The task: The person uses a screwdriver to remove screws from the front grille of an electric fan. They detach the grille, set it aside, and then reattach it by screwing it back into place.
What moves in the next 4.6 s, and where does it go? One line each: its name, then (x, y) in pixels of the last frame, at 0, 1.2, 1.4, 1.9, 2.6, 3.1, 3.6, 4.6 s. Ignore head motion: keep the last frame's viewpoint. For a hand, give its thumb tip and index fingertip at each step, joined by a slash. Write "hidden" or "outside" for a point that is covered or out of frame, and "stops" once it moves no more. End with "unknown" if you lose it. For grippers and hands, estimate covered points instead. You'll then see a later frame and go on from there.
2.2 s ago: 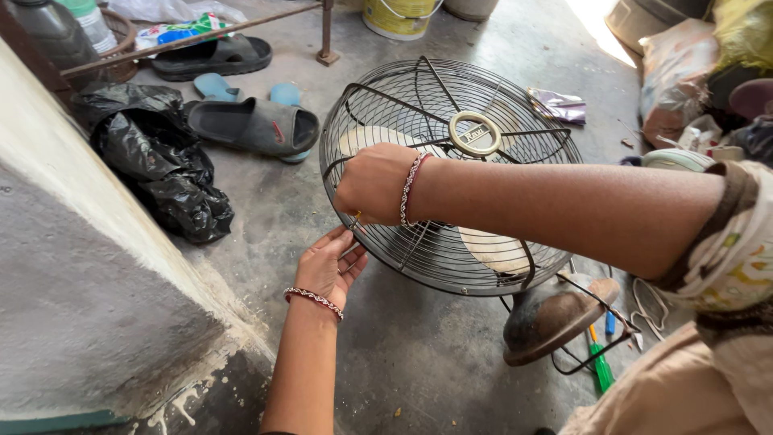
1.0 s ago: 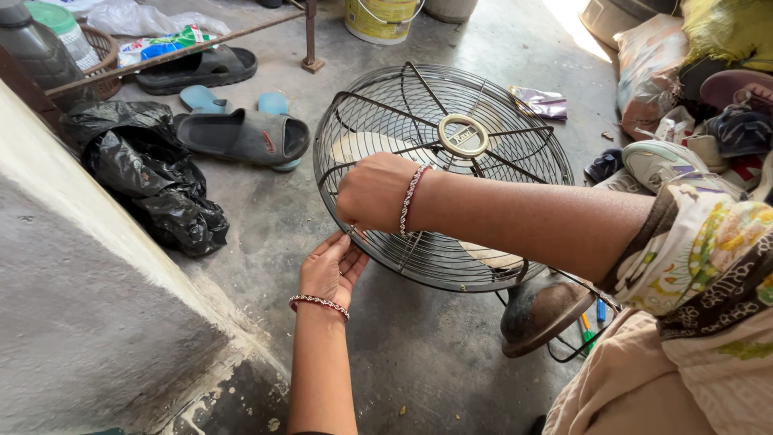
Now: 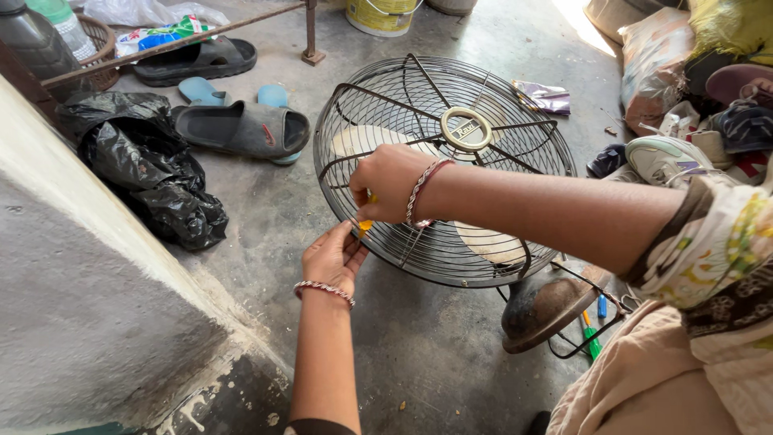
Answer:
small yellow-handled screwdriver: (367, 213) (362, 194) (362, 195) (356, 199) (347, 204) hidden hidden hidden
right hand: (361, 219)/(368, 209) (358, 196)/(361, 188) (357, 196)/(360, 189) (355, 222)/(364, 211) (356, 217)/(352, 212) (353, 219)/(359, 214) (350, 218)/(358, 207) (347, 216)/(368, 204)

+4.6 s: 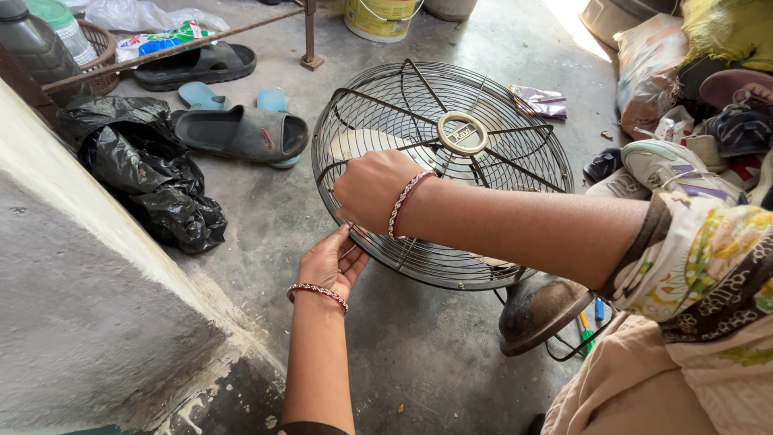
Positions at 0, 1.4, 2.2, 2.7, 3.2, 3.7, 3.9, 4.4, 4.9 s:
left hand: (343, 226)/(351, 227) (335, 227)/(346, 229) (340, 227)/(345, 228) (341, 229)/(347, 229) (333, 225)/(341, 228) (343, 228)/(347, 230) (344, 236)/(350, 239) (331, 248)/(342, 249) (332, 242)/(340, 242)
right hand: (346, 219)/(367, 208) (350, 223)/(358, 208) (352, 224)/(364, 209) (357, 215)/(356, 215) (355, 228)/(361, 212) (358, 217)/(360, 213) (359, 220)/(363, 218) (368, 242)/(371, 237) (350, 228)/(354, 228)

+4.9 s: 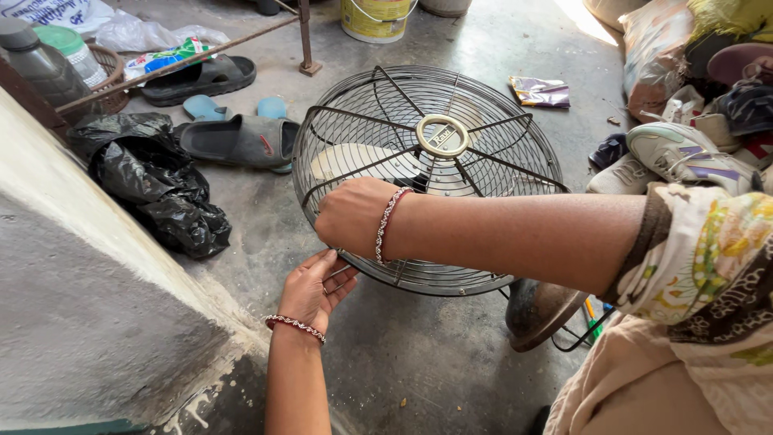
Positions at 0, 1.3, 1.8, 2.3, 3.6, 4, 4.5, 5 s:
left hand: (332, 251)/(341, 250) (346, 254)/(336, 254) (341, 253)/(335, 256) (348, 250)/(339, 248) (332, 253)/(339, 253) stops
right hand: (345, 237)/(349, 236) (355, 237)/(353, 226) (361, 237)/(355, 232) (353, 238)/(351, 234) (346, 238)/(341, 226) (347, 235)/(344, 228) (339, 245)/(341, 234) (336, 242)/(346, 223)

